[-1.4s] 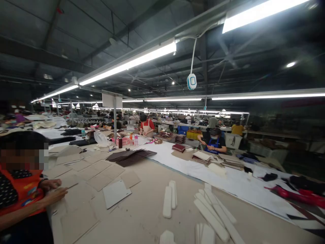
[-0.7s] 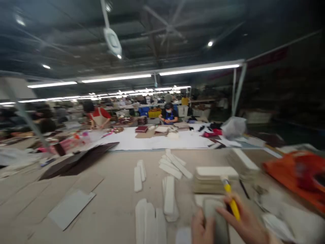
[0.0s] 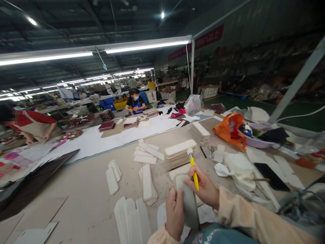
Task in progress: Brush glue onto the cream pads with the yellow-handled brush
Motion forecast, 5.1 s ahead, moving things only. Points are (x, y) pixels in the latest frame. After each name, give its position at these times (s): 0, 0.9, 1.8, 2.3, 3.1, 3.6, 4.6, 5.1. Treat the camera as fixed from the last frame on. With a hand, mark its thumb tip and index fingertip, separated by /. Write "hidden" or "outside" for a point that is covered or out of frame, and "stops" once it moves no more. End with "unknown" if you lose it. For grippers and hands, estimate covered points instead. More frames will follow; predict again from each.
yellow-handled brush: (194, 171) (199, 168) (225, 164) (229, 164) (210, 160) (202, 158) (220, 171) (212, 183)
cream pad with beige backing: (187, 201) (191, 195) (208, 192) (209, 189) (191, 176) (185, 169) stops
left hand: (181, 190)/(184, 191) (186, 185)/(188, 191) (204, 210)/(202, 200) (203, 201)/(197, 191) unknown
right hand: (186, 180)/(192, 177) (191, 175)/(197, 172) (216, 164)/(223, 165) (220, 165)/(225, 165) (204, 163)/(207, 163) (197, 161)/(200, 161) (218, 171)/(215, 173) (216, 176)/(211, 182)

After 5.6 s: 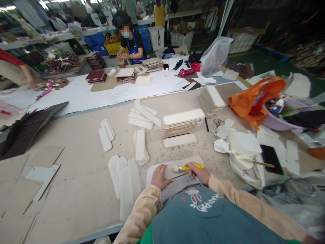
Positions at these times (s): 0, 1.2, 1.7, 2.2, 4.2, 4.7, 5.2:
yellow-handled brush: (189, 168) (203, 170) (183, 174) (278, 176) (278, 179) (201, 168) (179, 171)
right hand: (190, 164)/(186, 168) (200, 169)/(198, 169) (183, 171)/(180, 175) (273, 170)/(267, 173) (284, 176)/(279, 175) (201, 166)/(197, 168) (176, 170)/(176, 174)

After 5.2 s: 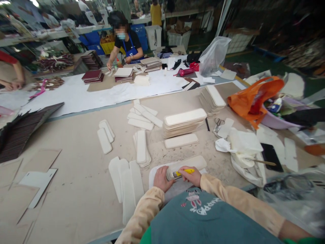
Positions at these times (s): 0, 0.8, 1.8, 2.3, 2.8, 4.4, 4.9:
yellow-handled brush: (183, 172) (215, 165) (184, 166) (206, 161) (216, 159) (230, 162) (227, 166)
left hand: (173, 182)/(168, 168) (173, 180)/(169, 167) (174, 180)/(169, 167) (173, 179)/(168, 167) (173, 179)/(168, 167) (160, 179)/(155, 171) (137, 196)/(136, 192)
right hand: (180, 171)/(180, 175) (213, 162)/(210, 165) (182, 164)/(181, 167) (204, 158)/(203, 161) (214, 156)/(212, 158) (225, 161)/(223, 159) (223, 165)/(220, 162)

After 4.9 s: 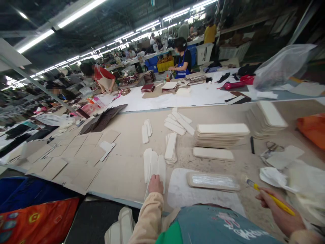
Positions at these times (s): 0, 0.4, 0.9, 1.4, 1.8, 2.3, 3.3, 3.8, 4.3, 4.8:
yellow-handled brush: (269, 197) (286, 206) (296, 210) (276, 193) (261, 192) (252, 183) (243, 178) (246, 177) (245, 177) (250, 175)
cream foam pad: (154, 173) (156, 167) (165, 175) (192, 177) (237, 195) (221, 179) (217, 174) (218, 173) (217, 174) (227, 170)
left hand: (159, 182)/(159, 179) (159, 177)/(160, 179) (157, 181)/(157, 180) (175, 180)/(178, 177) (213, 192)/(214, 189) (195, 179)/(191, 176) (192, 176)/(190, 174) (192, 175)/(191, 173) (193, 175)/(191, 173) (209, 179)/(208, 166)
right hand: (263, 193)/(260, 190) (276, 201)/(273, 198) (290, 205)/(283, 199) (270, 194)/(265, 189) (251, 194)/(257, 196) (242, 183)/(247, 184) (234, 178)/(239, 180) (240, 180)/(242, 178) (236, 181)/(240, 178) (239, 179)/(247, 179)

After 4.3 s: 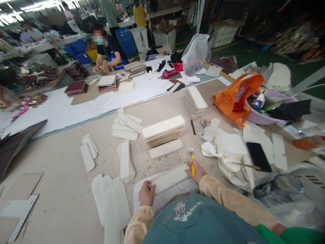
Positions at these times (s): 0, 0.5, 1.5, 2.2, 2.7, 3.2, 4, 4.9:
yellow-handled brush: (192, 163) (193, 167) (227, 161) (235, 150) (233, 150) (223, 149) (190, 140) (195, 143)
cream foam pad: (170, 179) (172, 179) (191, 185) (199, 173) (197, 173) (190, 172) (169, 147) (167, 148)
left hand: (154, 185)/(151, 184) (166, 186)/(163, 171) (191, 188)/(187, 182) (196, 206)/(194, 190) (193, 201)/(192, 189) (184, 193)/(183, 183) unknown
right hand: (188, 169)/(190, 165) (187, 176)/(192, 171) (214, 168)/(222, 163) (224, 152)/(232, 149) (221, 152)/(230, 150) (214, 150)/(221, 148) (184, 141)/(189, 141) (189, 145)/(193, 145)

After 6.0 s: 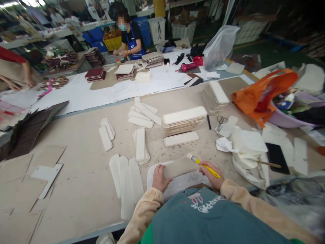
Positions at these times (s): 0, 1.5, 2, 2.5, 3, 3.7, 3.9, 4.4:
yellow-handled brush: (205, 167) (224, 172) (225, 174) (227, 176) (231, 180) (235, 182) stops
beige backing strip: (180, 167) (189, 181) (189, 181) (189, 181) (189, 181) (189, 181) (189, 181) hidden
beige backing strip: hidden (183, 166) (185, 167) (186, 168) (184, 168) (188, 170) (189, 175) (190, 182)
left hand: (170, 178)/(165, 166) (167, 177)/(163, 168) (170, 173)/(168, 169) (171, 173)/(170, 173) (169, 184)/(170, 185) (171, 178)/(171, 179) (173, 182)/(173, 182) (171, 186)/(172, 185)
right hand: (201, 167)/(199, 166) (219, 172)/(217, 170) (220, 174)/(218, 172) (222, 175)/(220, 174) (225, 181)/(223, 177) (230, 182)/(227, 179) stops

